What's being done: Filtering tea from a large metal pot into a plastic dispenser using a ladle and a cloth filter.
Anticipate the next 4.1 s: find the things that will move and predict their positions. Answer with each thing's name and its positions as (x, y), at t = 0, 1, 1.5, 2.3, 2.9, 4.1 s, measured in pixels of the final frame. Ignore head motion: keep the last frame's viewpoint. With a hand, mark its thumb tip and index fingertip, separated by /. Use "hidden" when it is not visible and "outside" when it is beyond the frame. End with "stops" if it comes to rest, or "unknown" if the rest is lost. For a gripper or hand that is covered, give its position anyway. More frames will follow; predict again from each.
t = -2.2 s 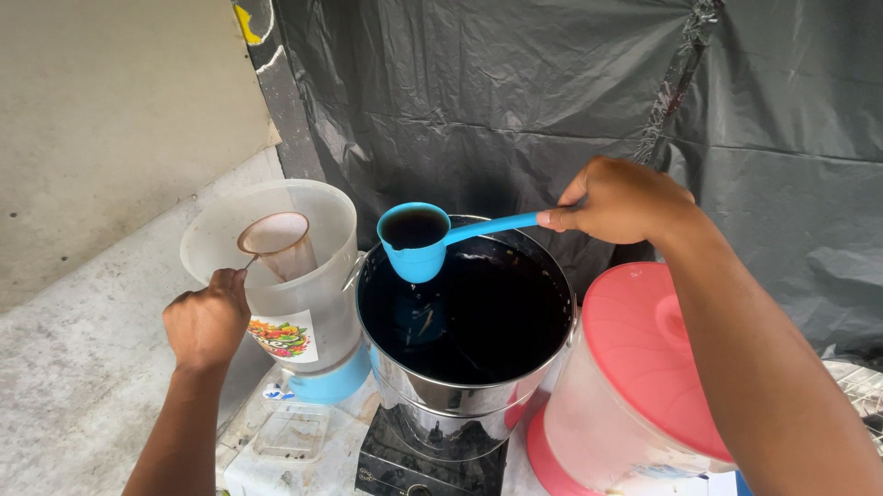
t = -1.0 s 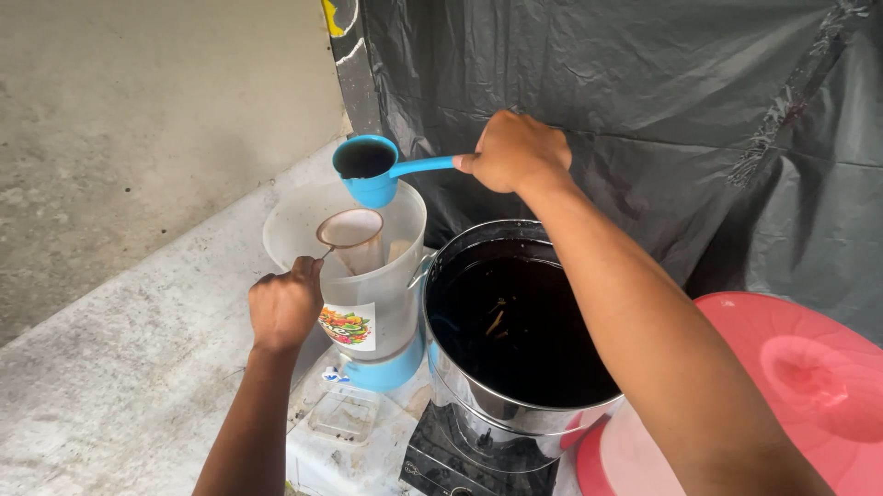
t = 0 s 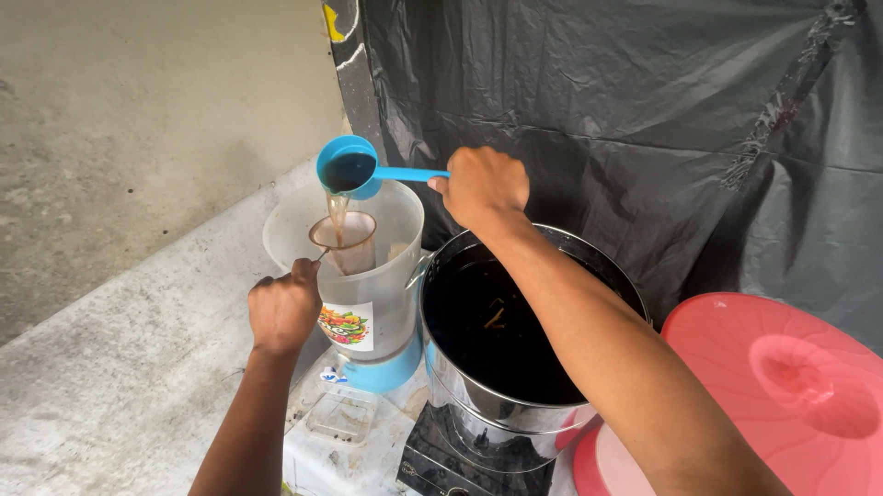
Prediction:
blue plastic ladle: (353, 167) (355, 177) (348, 180) (360, 158) (401, 170) (411, 180)
cloth filter with wire handle: (345, 238) (344, 235) (342, 239) (338, 231) (331, 224) (325, 211)
left hand: (310, 267)/(303, 277) (308, 259)/(301, 272) (307, 260)/(300, 275) (303, 257)/(295, 268) (291, 253)/(285, 264) (281, 244)/(281, 252)
right hand: (441, 183)/(458, 179) (445, 205)/(459, 196) (444, 209)/(452, 191) (463, 212)/(468, 201) (483, 218)/(494, 231) (498, 231)/(500, 249)

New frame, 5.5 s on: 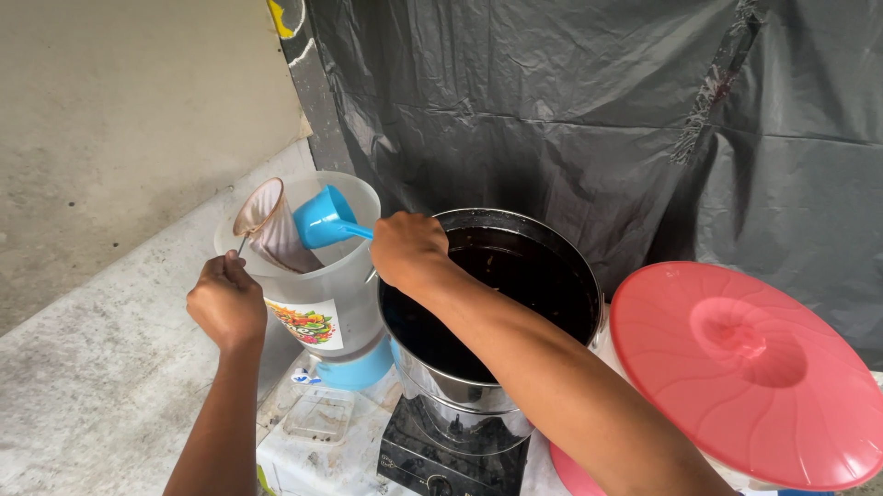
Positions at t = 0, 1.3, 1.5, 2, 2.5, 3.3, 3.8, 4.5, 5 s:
blue plastic ladle: (326, 220) (322, 213) (325, 211) (329, 211) (336, 204) (334, 166) (361, 196) (359, 203) (358, 204)
cloth filter with wire handle: (269, 223) (277, 227) (281, 224) (287, 225) (282, 226) (291, 230) (303, 233) stops
left hand: (228, 257)/(235, 265) (237, 259)/(248, 266) (239, 258)/(250, 263) (250, 258)/(260, 266) (233, 260)/(244, 268) (242, 264)/(244, 273) (252, 265)/(255, 275) stops
right hand: (398, 244)/(397, 253) (396, 240)/(397, 247) (401, 238)/(401, 245) (402, 237)/(403, 244) (418, 239)/(415, 248) (441, 222)/(449, 204) (472, 243)/(471, 233) (475, 248)/(472, 234) (475, 250)/(475, 240)

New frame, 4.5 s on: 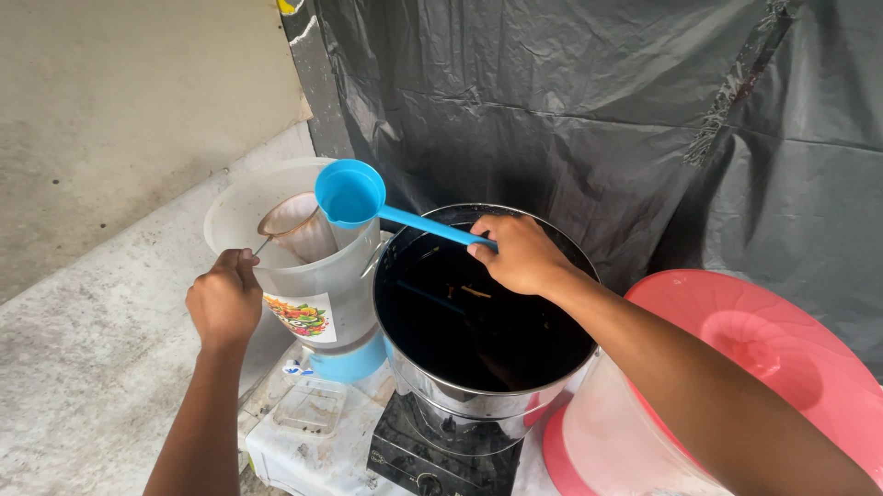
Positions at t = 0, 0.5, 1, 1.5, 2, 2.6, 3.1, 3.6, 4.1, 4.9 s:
cloth filter with wire handle: (297, 226) (294, 221) (293, 221) (294, 222) (293, 217) (284, 212) (288, 217) stops
left hand: (237, 257)/(245, 265) (240, 257)/(247, 263) (245, 261)/(250, 266) (251, 255)/(258, 264) stops

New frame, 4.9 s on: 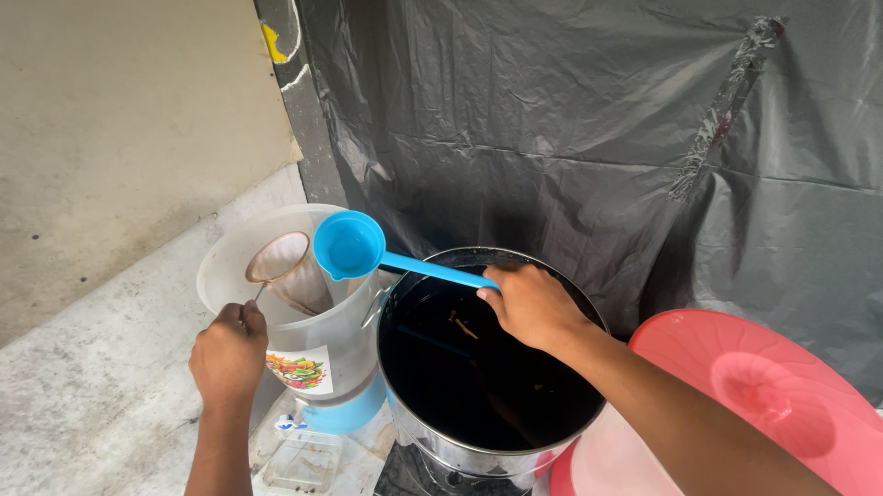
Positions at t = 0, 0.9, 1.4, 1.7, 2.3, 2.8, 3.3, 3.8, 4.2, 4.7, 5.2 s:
blue plastic ladle: (353, 247) (353, 248) (353, 247) (352, 241) (349, 212) (326, 248) (297, 279) (300, 267) (307, 260) (309, 253) (315, 247)
cloth filter with wire handle: (287, 269) (286, 270) (284, 269) (283, 270) (266, 236) (263, 206) (259, 197) (258, 200) (251, 214) (257, 226) (256, 236)
left hand: (246, 312)/(246, 320) (247, 313)/(248, 322) (246, 309)/(246, 331) (247, 308)/(246, 334) (214, 262)/(213, 293) (209, 237)/(212, 269) (203, 228)/(206, 270) (192, 244)/(192, 289) (185, 261)/(188, 305) (195, 275)/(196, 320) (199, 285)/(204, 321)
right hand: (485, 295)/(487, 286) (484, 293)/(485, 281) (481, 291)/(485, 288) (481, 286)/(488, 288) (480, 274)/(486, 292) (455, 278)/(460, 316) (395, 290)/(405, 327) (393, 288)/(395, 327) (392, 284)/(393, 318) (388, 283)/(388, 315) (392, 283)/(395, 308)

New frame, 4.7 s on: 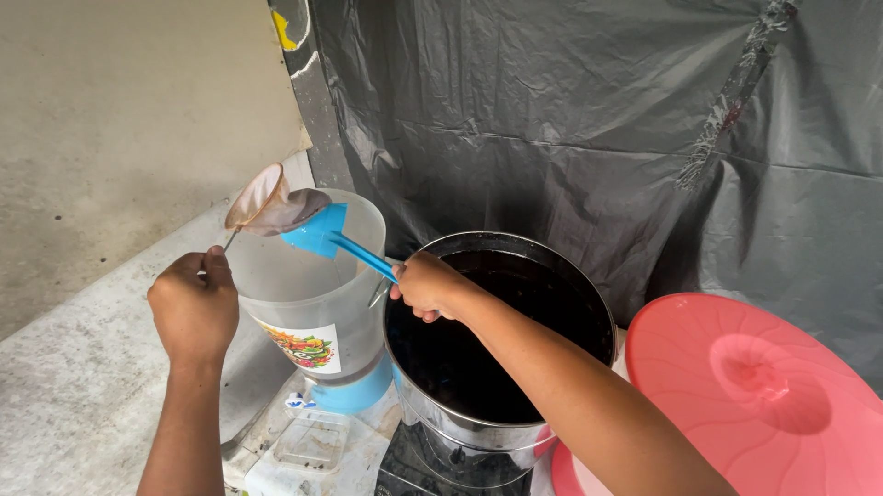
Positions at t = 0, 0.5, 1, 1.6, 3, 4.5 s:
blue plastic ladle: (319, 231) (324, 226) (329, 220) (325, 219) (329, 214) (325, 206)
cloth filter with wire handle: (269, 205) (268, 216) (273, 217) (269, 223) (274, 232) (271, 231)
left hand: (211, 252)/(212, 294) (215, 262)/(219, 296) (220, 261)/(224, 294) (215, 269)/(220, 302) (223, 281)/(228, 290) (228, 282)/(231, 295)
right hand: (395, 262)/(395, 293) (399, 263)/(401, 287) (410, 263)/(409, 294) (406, 264)/(416, 295) (424, 272)/(433, 272) (425, 267)/(434, 261)

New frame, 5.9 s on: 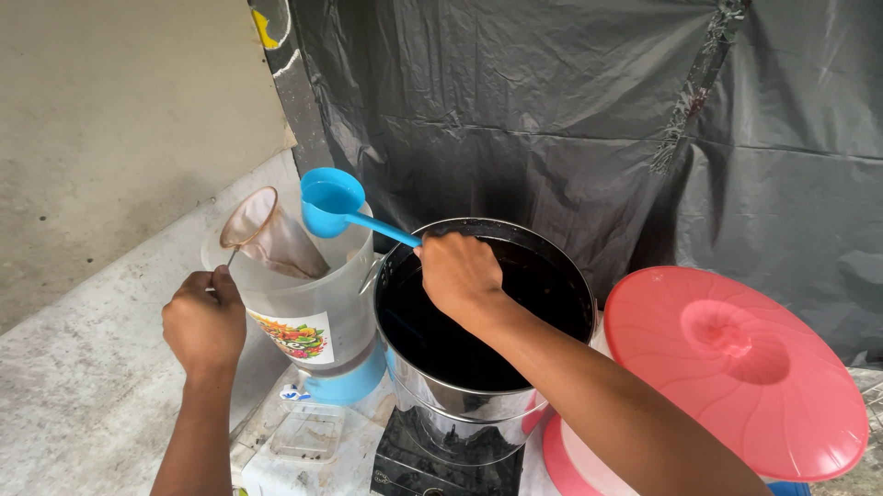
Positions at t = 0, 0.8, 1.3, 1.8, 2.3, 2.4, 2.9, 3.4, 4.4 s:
blue plastic ladle: (334, 204) (347, 196) (342, 199) (319, 207) (300, 233) (307, 221) (310, 202) (325, 198) (285, 247)
cloth filter with wire handle: (265, 231) (279, 223) (262, 215) (244, 188) (246, 160) (245, 164) (271, 238) (250, 210) (242, 186)
left hand: (216, 278)/(219, 286) (213, 263)/(232, 263) (214, 275)/(224, 272) (162, 240)/(196, 226) (153, 221)/(184, 204) (153, 230)/(191, 218) (167, 283)/(210, 269) (146, 257)/(193, 248) (139, 254)/(189, 237)
right hand: (422, 252)/(436, 259) (435, 244)/(447, 252) (438, 243)/(451, 269) (432, 230)/(434, 261) (409, 244)/(410, 275) (409, 242)/(409, 270) (409, 235)/(408, 261) (426, 217)/(449, 238) (389, 250)/(396, 280)

